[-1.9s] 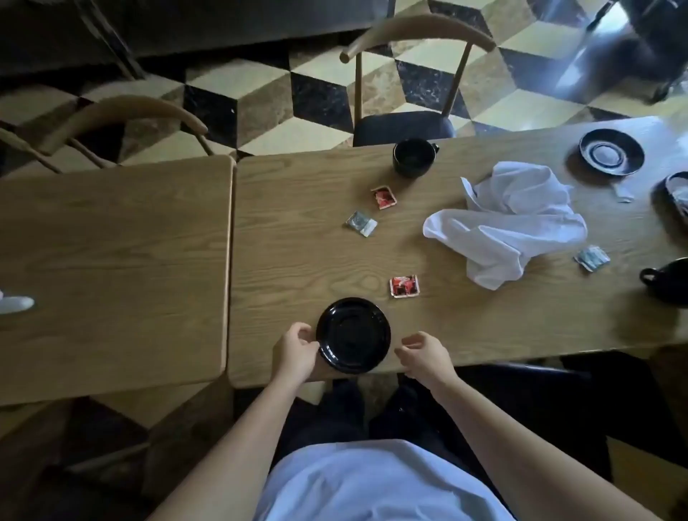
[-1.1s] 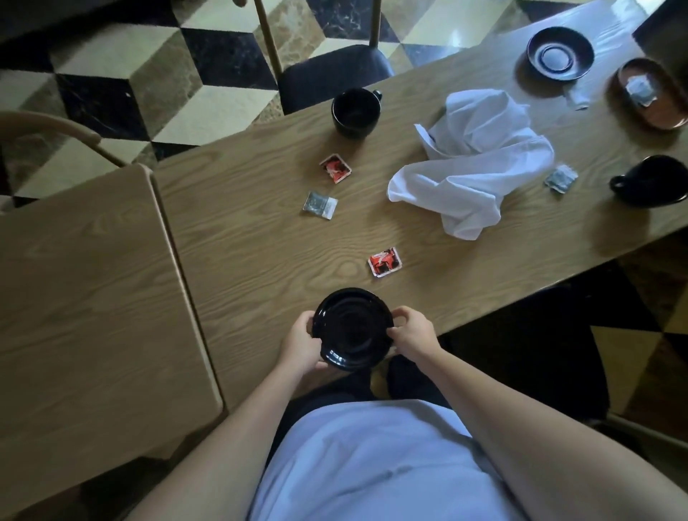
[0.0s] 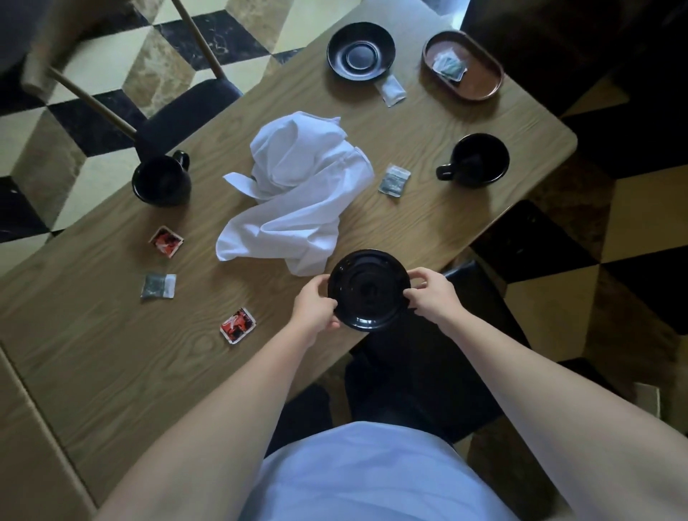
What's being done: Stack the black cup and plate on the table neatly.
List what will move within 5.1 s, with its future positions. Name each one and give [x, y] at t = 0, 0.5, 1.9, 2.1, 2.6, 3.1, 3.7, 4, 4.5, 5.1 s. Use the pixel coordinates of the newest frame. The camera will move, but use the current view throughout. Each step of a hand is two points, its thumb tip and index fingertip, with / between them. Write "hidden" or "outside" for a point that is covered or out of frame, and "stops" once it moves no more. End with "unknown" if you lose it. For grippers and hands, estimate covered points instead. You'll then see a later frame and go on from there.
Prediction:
matte black saucer: [361, 52] [361, 52] [361, 52] [360, 53] [324, 46] [229, 101] [220, 130] [221, 133] stops
left hand: [328, 307]/[329, 277] [320, 309]/[320, 278] [325, 71]/[320, 64] [336, 67]/[329, 63] [301, 74]/[295, 54] [221, 133]/[206, 127] [220, 157]/[198, 158] [219, 156]/[199, 159] [223, 133]/[203, 129] [441, 173]/[421, 169]
right hand: [406, 294]/[400, 279] [395, 296]/[390, 281] [395, 69]/[394, 71] [388, 60]/[395, 61] [355, 69]/[354, 55] [261, 101]/[258, 89] [252, 127]/[250, 117] [251, 131]/[251, 121] [249, 94]/[255, 85] [487, 184]/[491, 194]

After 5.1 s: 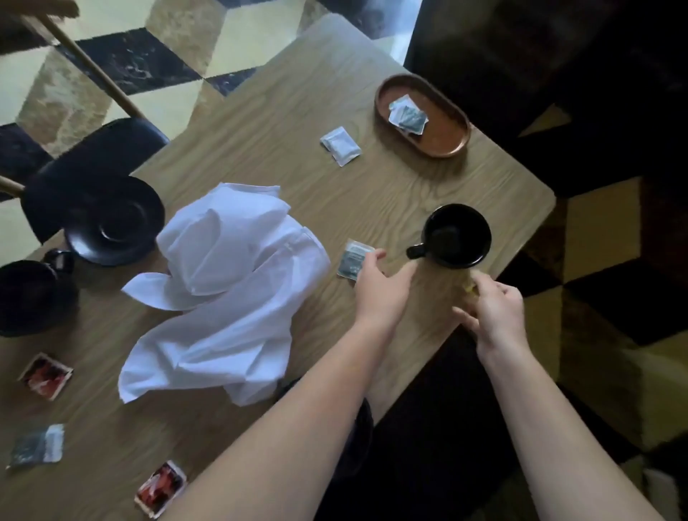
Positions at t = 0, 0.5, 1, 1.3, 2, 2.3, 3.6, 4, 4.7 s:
black cup: [455, 236] [455, 241] [340, 371] [317, 423] [320, 434] [321, 428] [335, 424] stops
black cup: [34, 297] [34, 297] [34, 297] [34, 297] [34, 297] [34, 297] [29, 292] [19, 259] [103, 205]
left hand: [416, 262]/[389, 250] [433, 247]/[403, 250] [326, 409]/[316, 399] [299, 468]/[298, 451] [302, 476]/[296, 455] [300, 459]/[294, 444] [28, 315]/[6, 320] outside [87, 232]/[86, 211]
right hand: [471, 270]/[476, 279] [471, 255]/[469, 240] [370, 374]/[352, 341] [351, 427]/[330, 394] [349, 442]/[337, 410] [349, 433]/[337, 408] [54, 278]/[56, 241] [54, 250]/[29, 232] [133, 201]/[113, 184]

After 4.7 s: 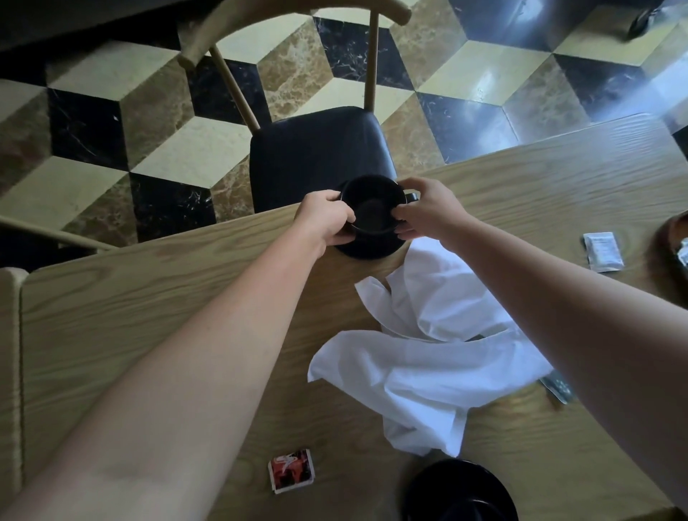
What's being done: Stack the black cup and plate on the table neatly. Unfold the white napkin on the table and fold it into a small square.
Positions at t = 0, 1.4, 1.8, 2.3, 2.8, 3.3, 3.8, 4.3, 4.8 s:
white cloth napkin: [425, 378] [425, 378] [428, 374] [410, 376] [451, 459] outside hidden outside outside
left hand: [351, 222]/[355, 202] [446, 327]/[429, 316] [452, 453]/[422, 405] [427, 441]/[419, 440] [429, 369]/[454, 377] unknown
right hand: [401, 215]/[389, 191] [488, 337]/[490, 336] [463, 408]/[475, 422] [504, 369]/[521, 340] outside unknown

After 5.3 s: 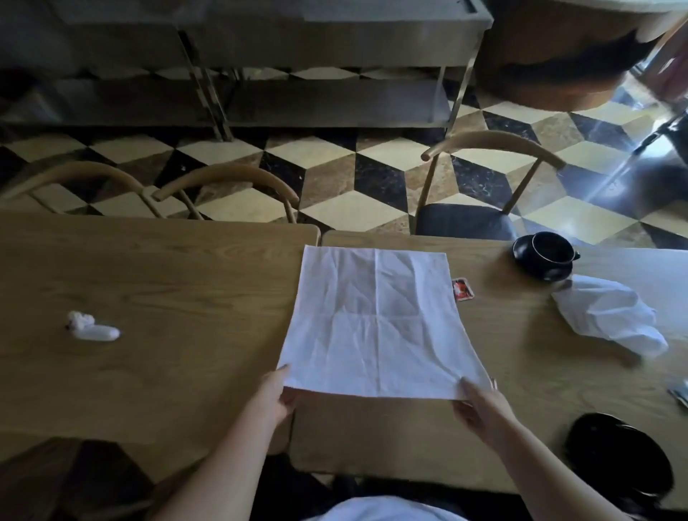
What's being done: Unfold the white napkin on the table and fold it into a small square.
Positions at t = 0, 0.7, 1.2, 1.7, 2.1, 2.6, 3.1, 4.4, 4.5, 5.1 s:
white cloth napkin: [378, 322] [377, 347] [383, 315] [382, 316] [383, 316] [383, 313] [382, 317] [390, 286] [387, 280] [383, 260]
left hand: [297, 367]/[300, 369] [283, 387]/[280, 385] [304, 282]/[302, 284] [309, 279]/[307, 281] [311, 280]/[306, 281] [364, 340]/[367, 341] [305, 338]/[304, 343] [369, 306]/[379, 305] [351, 292]/[355, 288] [335, 211]/[335, 206]
right hand: [460, 383]/[462, 384] [484, 415]/[483, 411] [462, 299]/[464, 306] [454, 292]/[461, 302] [454, 291]/[463, 300] [375, 344]/[369, 339] [443, 360]/[439, 362] [411, 251]/[423, 259] [415, 248]/[424, 255] [436, 211]/[437, 212]

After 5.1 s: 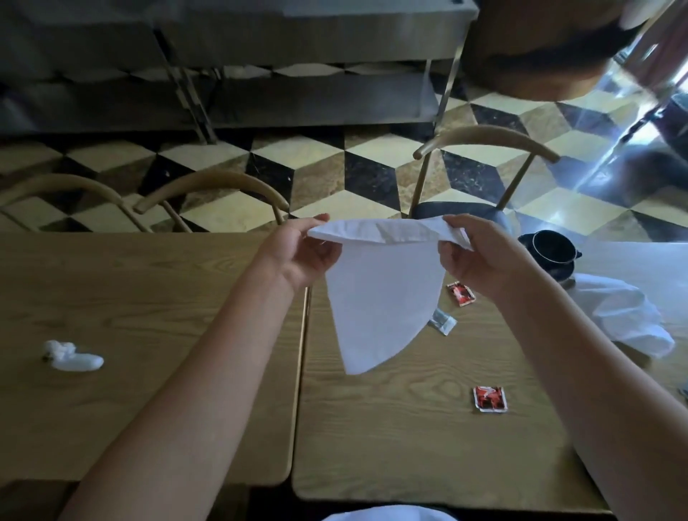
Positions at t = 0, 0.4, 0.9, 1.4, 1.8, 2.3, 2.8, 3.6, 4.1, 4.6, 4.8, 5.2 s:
white cloth napkin: [385, 279] [386, 272] [384, 370] [385, 325] [383, 317] [383, 313] [382, 315] [381, 318] [384, 373] [386, 393] [385, 379] [385, 376]
left hand: [330, 227]/[329, 221] [330, 258]/[334, 248] [351, 460]/[348, 451] [348, 321]/[347, 328] [345, 287]/[344, 290] [350, 286]/[340, 284] [367, 357]/[373, 356] [345, 344]/[340, 353] [342, 415]/[337, 412] [337, 417]/[337, 411] [336, 381]/[341, 389] [341, 360]/[340, 362]
right hand: [439, 223]/[440, 224] [436, 281]/[435, 276] [442, 443]/[443, 425] [429, 338]/[433, 337] [416, 288]/[429, 295] [410, 286]/[420, 280] [380, 357]/[374, 358] [417, 347]/[424, 361] [427, 409]/[427, 414] [439, 427]/[445, 420] [436, 393]/[435, 395] [426, 360]/[425, 361]

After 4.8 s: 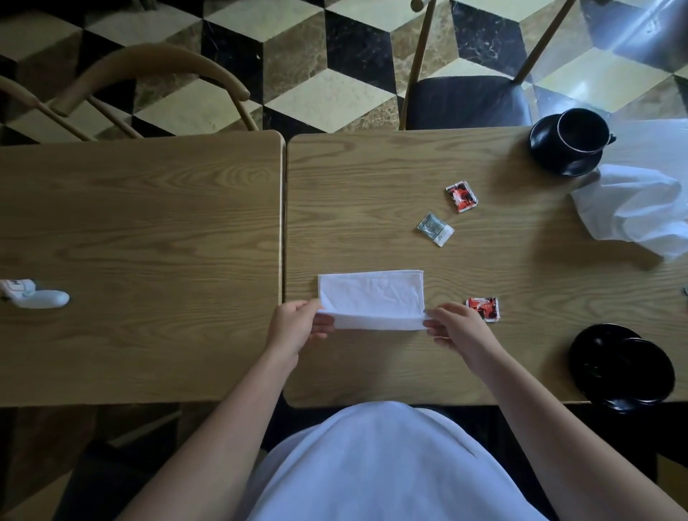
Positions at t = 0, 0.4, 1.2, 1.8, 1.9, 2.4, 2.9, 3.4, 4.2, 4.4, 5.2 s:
white cloth napkin: [372, 301] [372, 296] [371, 289] [370, 295] [369, 295] [365, 294] [380, 296] [379, 290] [378, 269] [378, 269] [386, 275]
left hand: [318, 307]/[325, 313] [325, 282]/[324, 284] [357, 322]/[360, 318] [337, 316]/[341, 319] [344, 321]/[347, 318] [377, 309]/[381, 302] [363, 318]/[352, 298] [366, 310]/[375, 312] [357, 263]/[355, 265] [356, 259]/[347, 259] [381, 274]/[368, 276]
right hand: [426, 313]/[425, 315] [418, 277]/[416, 278] [368, 321]/[365, 317] [408, 291]/[401, 289] [406, 276]/[404, 263] [379, 284]/[388, 284] [387, 330]/[385, 328] [387, 309]/[389, 301] [395, 267]/[400, 272] [399, 265]/[403, 267] [388, 264]/[405, 273]

